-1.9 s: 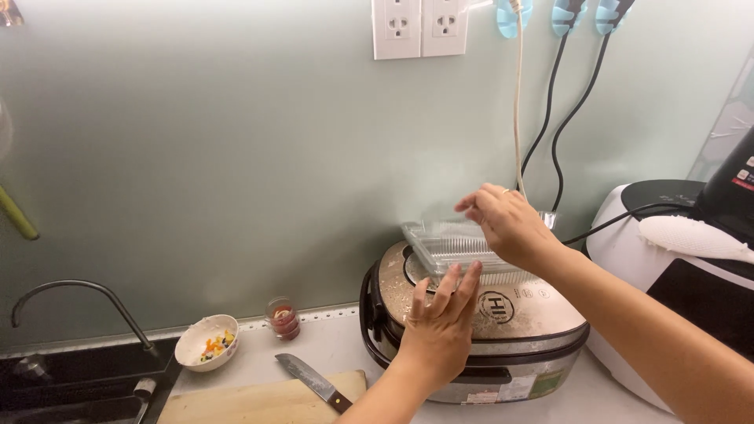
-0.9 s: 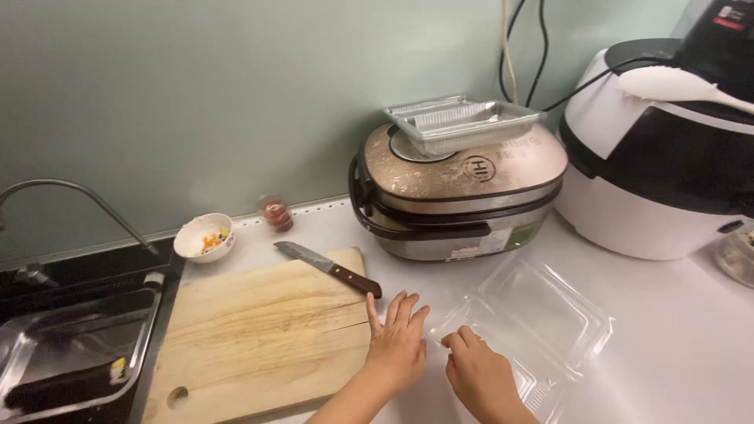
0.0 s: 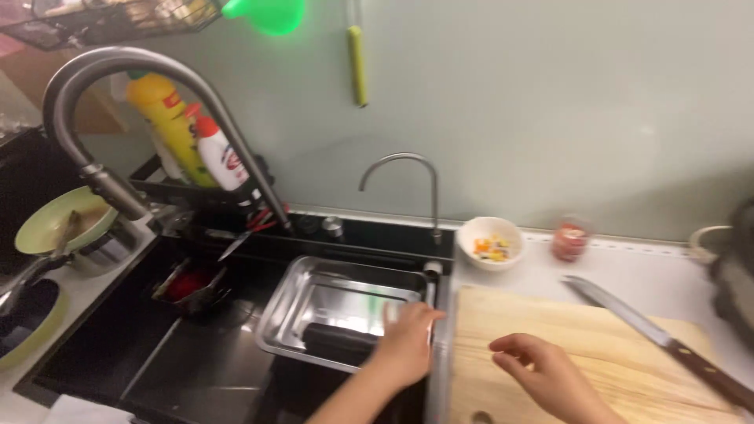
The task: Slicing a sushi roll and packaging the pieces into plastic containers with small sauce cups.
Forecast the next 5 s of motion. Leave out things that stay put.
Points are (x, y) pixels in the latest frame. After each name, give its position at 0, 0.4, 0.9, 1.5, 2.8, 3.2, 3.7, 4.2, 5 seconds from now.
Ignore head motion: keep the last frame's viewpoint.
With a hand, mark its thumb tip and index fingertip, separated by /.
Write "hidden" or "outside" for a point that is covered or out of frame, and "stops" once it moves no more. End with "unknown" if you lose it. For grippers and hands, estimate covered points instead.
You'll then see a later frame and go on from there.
wooden-handled kitchen knife: (660, 338) (660, 338) (660, 338) (657, 339) (650, 404) (638, 391) (629, 392) (654, 379) (686, 389)
seaweed sushi roll: (348, 344) (353, 344) (389, 316) (562, 363) (552, 351) (550, 349) (545, 350) (549, 354) (543, 350)
left hand: (426, 346)/(441, 320) (337, 359)/(346, 331) (376, 329)/(381, 303) (563, 389)/(557, 352) (606, 369)/(600, 335) (609, 364)/(599, 334) (604, 361)/(593, 335) (590, 342)/(568, 306) (641, 358)/(637, 354)
right hand: (494, 358)/(495, 349) (364, 358)/(361, 324) (405, 341)/(406, 293) (697, 382)/(702, 353) outside outside outside (667, 407)/(666, 420) (698, 416)/(684, 413)

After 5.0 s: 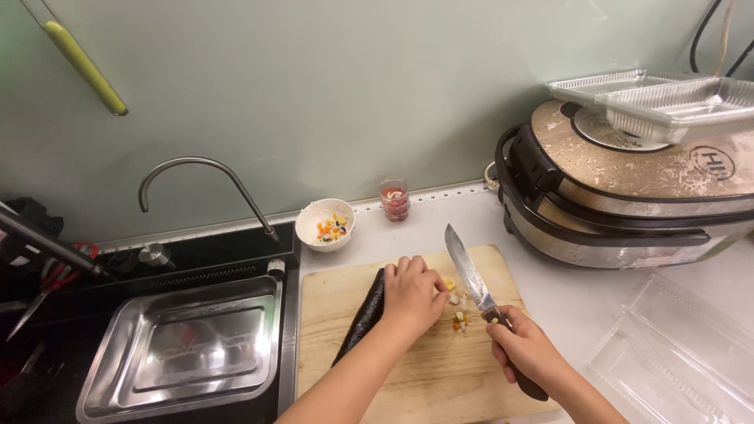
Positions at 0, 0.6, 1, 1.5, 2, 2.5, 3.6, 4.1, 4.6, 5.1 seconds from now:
wooden-handled kitchen knife: (485, 304) (487, 303) (485, 301) (495, 303) (488, 300) (458, 325) (443, 317) (470, 329) (457, 351) (471, 336)
seaweed sushi roll: (365, 318) (365, 318) (365, 318) (362, 334) (386, 322) (379, 320) (375, 322) (381, 326) (375, 328) (368, 321)
left hand: (445, 293)/(441, 291) (413, 327)/(413, 307) (424, 325)/(437, 297) (379, 306)/(394, 301) (371, 335)/(383, 311) (427, 334)/(407, 284) (423, 312)/(413, 288) (418, 337)/(405, 295) (420, 332)/(412, 289) (414, 311)/(400, 271)
right hand: (488, 325)/(483, 325) (487, 322)/(487, 320) (483, 319)/(484, 318) (493, 324)/(492, 323) (486, 317)/(486, 311) (466, 356)/(477, 345) (448, 343)/(464, 345) (472, 347)/(488, 360) (461, 378)/(478, 383) (479, 364)/(494, 368)

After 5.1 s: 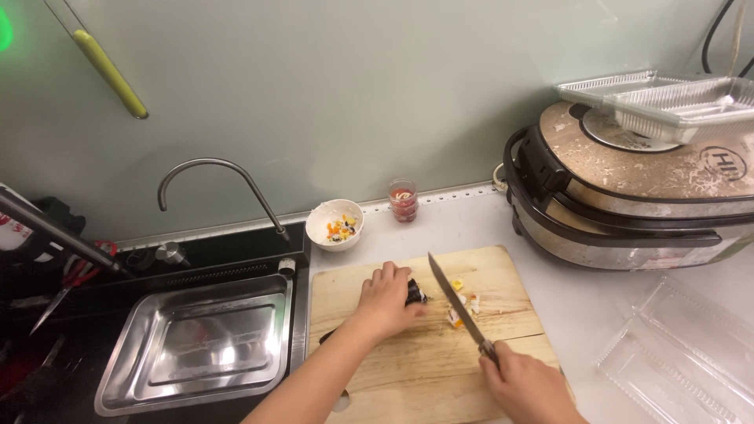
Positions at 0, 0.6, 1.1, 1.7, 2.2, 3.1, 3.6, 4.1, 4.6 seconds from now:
wooden-handled kitchen knife: (476, 333) (517, 315) (515, 327) (503, 344) (383, 229) (394, 228) (402, 245) (439, 245) (513, 301)
rice and vegetable trimmings: (462, 306) (462, 306) (462, 307) (462, 309) (351, 212) (340, 223) stops
left hand: (419, 308)/(406, 269) (436, 301)/(433, 298) (449, 332)/(436, 286) (461, 313)/(454, 293) (349, 217)/(341, 212) (327, 236)/(337, 228) (333, 257)/(334, 248) (329, 260)/(333, 247) (421, 297)/(422, 285)
right hand: (484, 361)/(500, 365) (527, 335)/(534, 322) (528, 346)/(533, 329) (511, 362)/(511, 353) (394, 243)/(400, 233) (402, 236)/(405, 231) (412, 251)/(411, 250) (447, 256)/(449, 250) (525, 316)/(527, 299)

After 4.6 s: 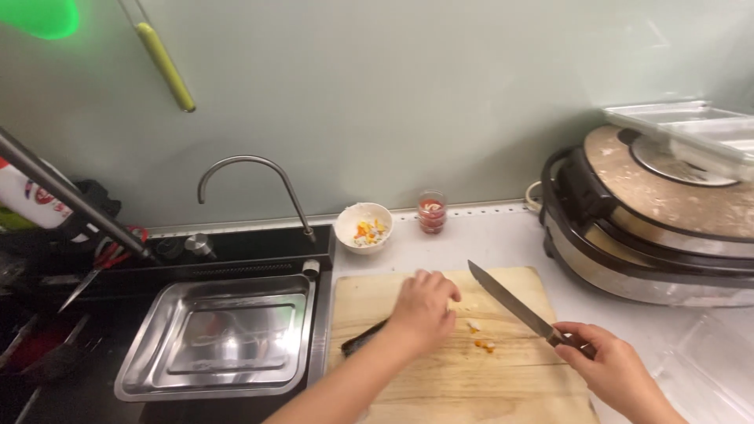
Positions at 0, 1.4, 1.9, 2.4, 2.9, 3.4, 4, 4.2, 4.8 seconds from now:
wooden-handled kitchen knife: (543, 329) (529, 419) (509, 416) (409, 267) (410, 244) (423, 252) (429, 255) (431, 255) (489, 287)
left hand: (449, 315)/(451, 304) (481, 360)/(474, 332) (483, 342)/(479, 334) (378, 221)/(368, 220) (349, 221)/(353, 226) (361, 254)/(370, 241) (359, 247)/(363, 243) (359, 250)/(354, 230) (377, 250)/(374, 254)
right hand: (556, 346)/(558, 328) outside outside (414, 278)/(418, 269) (421, 263)/(421, 247) (432, 272)/(432, 256) (437, 273)/(437, 259) (439, 275)/(439, 258) (492, 305)/(499, 293)

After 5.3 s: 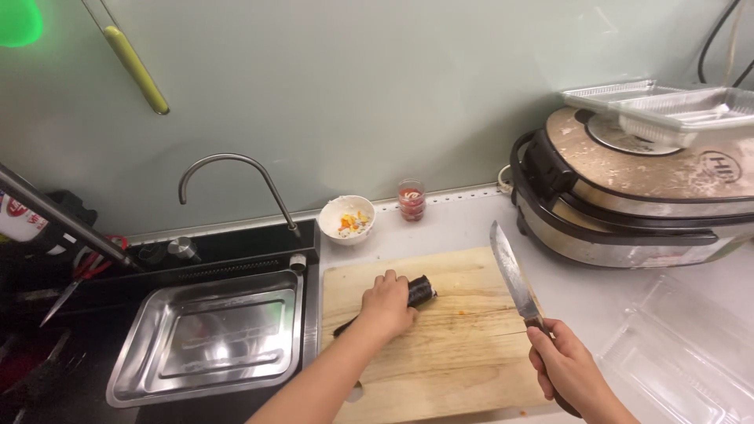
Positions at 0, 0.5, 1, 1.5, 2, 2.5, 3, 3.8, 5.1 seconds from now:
wooden-handled kitchen knife: (529, 311) (522, 316) (488, 318) (485, 315) (488, 326) (482, 320) (500, 350) (479, 317) (482, 333)
seaweed sushi roll: (386, 310) (424, 297) (418, 295) (420, 295) (420, 297) (417, 295) (417, 297) (415, 297) (411, 292)
left hand: (413, 316)/(402, 289) (460, 314)/(445, 273) (458, 300)/(443, 274) (449, 297)/(444, 274) (450, 296)/(443, 273) (450, 295)/(443, 272) (450, 305)/(439, 272) (443, 301)/(435, 274) (436, 311)/(427, 266)
right hand: (532, 327)/(529, 329) (515, 333)/(520, 340) (491, 341)/(503, 340) (487, 337)/(499, 338) (487, 339)/(502, 345) (483, 336)/(499, 341) (506, 376)/(525, 380) (479, 335)/(496, 343) (485, 347)/(502, 359)

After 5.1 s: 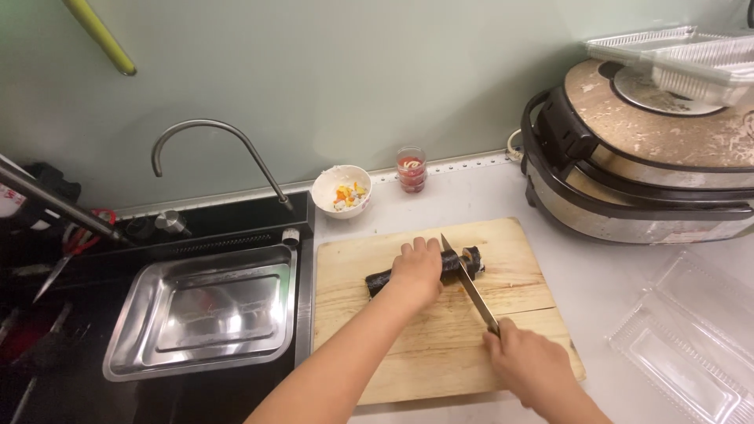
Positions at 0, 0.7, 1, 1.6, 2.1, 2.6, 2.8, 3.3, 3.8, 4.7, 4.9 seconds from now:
wooden-handled kitchen knife: (488, 318) (489, 297) (482, 307) (483, 312) (461, 275) (462, 285) (475, 307) (488, 337) (491, 331) (460, 303) (451, 290)
seaweed sushi roll: (412, 273) (411, 279) (415, 287) (415, 284) (413, 286) (411, 290) (411, 287) (411, 286) (409, 280) (401, 287) (401, 286)
left hand: (439, 294)/(430, 246) (442, 286)/(427, 254) (449, 294)/(435, 260) (452, 292)/(434, 261) (442, 290)/(435, 263) (445, 294)/(434, 260) (440, 290)/(433, 261) (447, 293)/(431, 259) (441, 290)/(422, 253) (431, 292)/(420, 266) (429, 294)/(418, 266)
right hand: (490, 333)/(508, 346) (489, 319)/(504, 337) (483, 331)/(503, 337) (484, 335)/(502, 341) (463, 294)/(476, 306) (464, 300)/(475, 310) (475, 325)/(490, 334) (488, 354)/(507, 358) (494, 351)/(513, 354) (461, 323)/(480, 329) (452, 303)/(466, 314)

